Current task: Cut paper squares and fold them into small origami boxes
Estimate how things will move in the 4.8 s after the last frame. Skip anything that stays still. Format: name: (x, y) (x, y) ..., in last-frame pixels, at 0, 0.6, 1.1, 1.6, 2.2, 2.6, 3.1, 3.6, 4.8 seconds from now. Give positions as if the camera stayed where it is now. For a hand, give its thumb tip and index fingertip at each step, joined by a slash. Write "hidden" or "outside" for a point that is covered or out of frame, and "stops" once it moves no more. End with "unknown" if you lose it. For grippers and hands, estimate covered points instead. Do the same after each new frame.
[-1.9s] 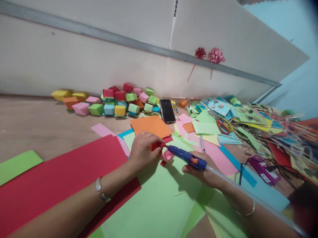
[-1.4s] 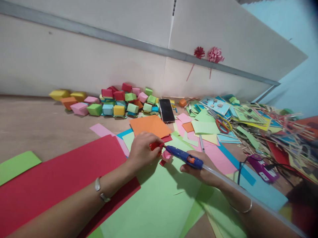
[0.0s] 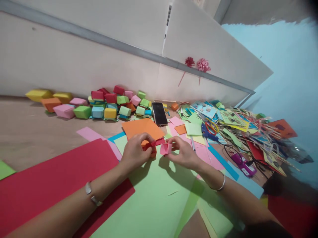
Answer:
orange and red origami box: (150, 148) (149, 146) (155, 145) (156, 147) (157, 149) (158, 151) hidden hidden (153, 148)
left hand: (151, 146)/(152, 146) (156, 144)/(153, 143) (155, 142)/(161, 138) (160, 145)/(163, 142) (164, 147)/(164, 152) (170, 155)/(166, 151) (159, 150)/(163, 152) (153, 148)/(160, 150) (152, 153)/(155, 152)
right hand: (165, 154)/(167, 146) (164, 149)/(165, 138) (164, 151)/(166, 141) (166, 150)/(163, 142) (167, 152)/(162, 144) (168, 151)/(161, 145) (166, 152)/(162, 146) (166, 149)/(168, 146) (164, 157)/(164, 149)

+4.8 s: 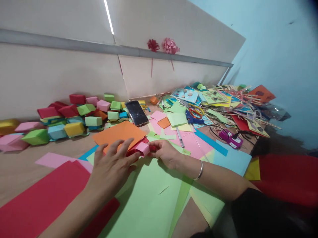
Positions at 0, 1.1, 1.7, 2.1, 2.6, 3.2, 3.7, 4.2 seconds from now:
small pink origami box: (143, 149) (145, 145) (140, 155) (140, 156) (139, 157) (138, 161) (135, 160) (140, 154)
orange and red origami box: (133, 152) (133, 151) (127, 160) (126, 163) (125, 166) (123, 170) (127, 161) (133, 156)
left hand: (134, 158)/(137, 156) (137, 156)/(141, 152) (138, 154)/(132, 156) (142, 156)/(145, 161) (128, 172)/(127, 151) (130, 181)/(131, 166) (130, 167)/(132, 153) (134, 160)/(138, 144)
right hand: (146, 158)/(144, 149) (152, 158)/(148, 147) (151, 147)/(152, 131) (142, 160)/(139, 140) (143, 161)/(131, 148) (141, 165)/(137, 159) (135, 169)/(133, 156) (136, 163)/(136, 157)

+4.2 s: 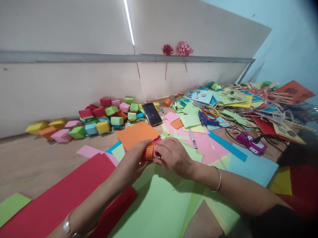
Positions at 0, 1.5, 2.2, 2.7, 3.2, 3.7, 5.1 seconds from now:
orange and red origami box: (149, 153) (154, 149) (52, 117) hidden hidden hidden hidden
left hand: (150, 157)/(154, 143) (150, 155)/(154, 140) (53, 112)/(56, 111) unknown
right hand: (152, 160)/(152, 154) (160, 153)/(154, 145) (161, 151)/(157, 153) (159, 154)/(158, 157) stops

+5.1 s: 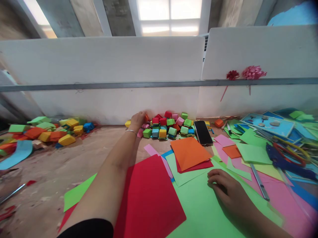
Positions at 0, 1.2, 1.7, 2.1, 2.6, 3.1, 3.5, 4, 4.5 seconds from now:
orange paper square: (190, 153) (190, 153) (190, 153) (190, 153) (190, 153) (188, 149) (188, 148) (206, 151) (209, 182)
pink creased paper square: hidden hidden hidden hidden hidden (200, 157) (196, 158) (197, 188) (198, 206)
right hand: (213, 182)/(210, 187) outside outside/(223, 211) outside outside (243, 181)/(239, 184) (204, 159)/(206, 161) (219, 193)/(219, 195) (229, 190)/(222, 193)

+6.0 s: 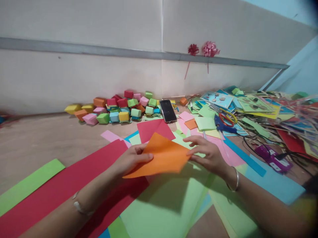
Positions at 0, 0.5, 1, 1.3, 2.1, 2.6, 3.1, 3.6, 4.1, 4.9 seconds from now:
orange paper square: (160, 157) (156, 145) (150, 142) (149, 144) (150, 152) (146, 154) (149, 153) (137, 157) (142, 160) (160, 166)
left hand: (156, 153)/(157, 148) (146, 141)/(146, 137) (141, 139)/(143, 134) (142, 139)/(143, 137) (148, 143)/(149, 138) (148, 143)/(149, 135) (148, 143)/(149, 134) (150, 145)/(153, 138) (152, 142)/(157, 156) (162, 157)/(158, 169)
right hand: (187, 150)/(186, 152) (187, 174)/(185, 180) (194, 144)/(199, 140) (183, 155)/(183, 158) (189, 123)/(178, 122) (205, 112)/(212, 123) (201, 117)/(195, 109) (163, 162)/(168, 160) (159, 154)/(173, 155) (165, 148)/(164, 152)

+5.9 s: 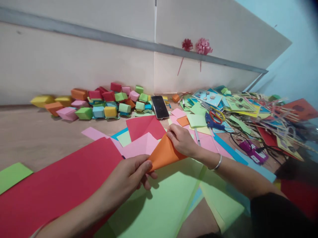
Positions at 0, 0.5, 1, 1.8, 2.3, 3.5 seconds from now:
orange paper square: (164, 154) (168, 177) (166, 179) (165, 180) (170, 175) (167, 175)
left hand: (155, 161)/(153, 173) (156, 188)/(148, 205) (152, 190)/(141, 209) (149, 194)/(138, 215) (152, 195)/(164, 193) (151, 202)/(159, 203)
right hand: (168, 132)/(168, 136) (169, 154)/(170, 157) (170, 154)/(171, 160) (170, 154)/(170, 161) (166, 155)/(170, 158) (164, 157)/(171, 155)

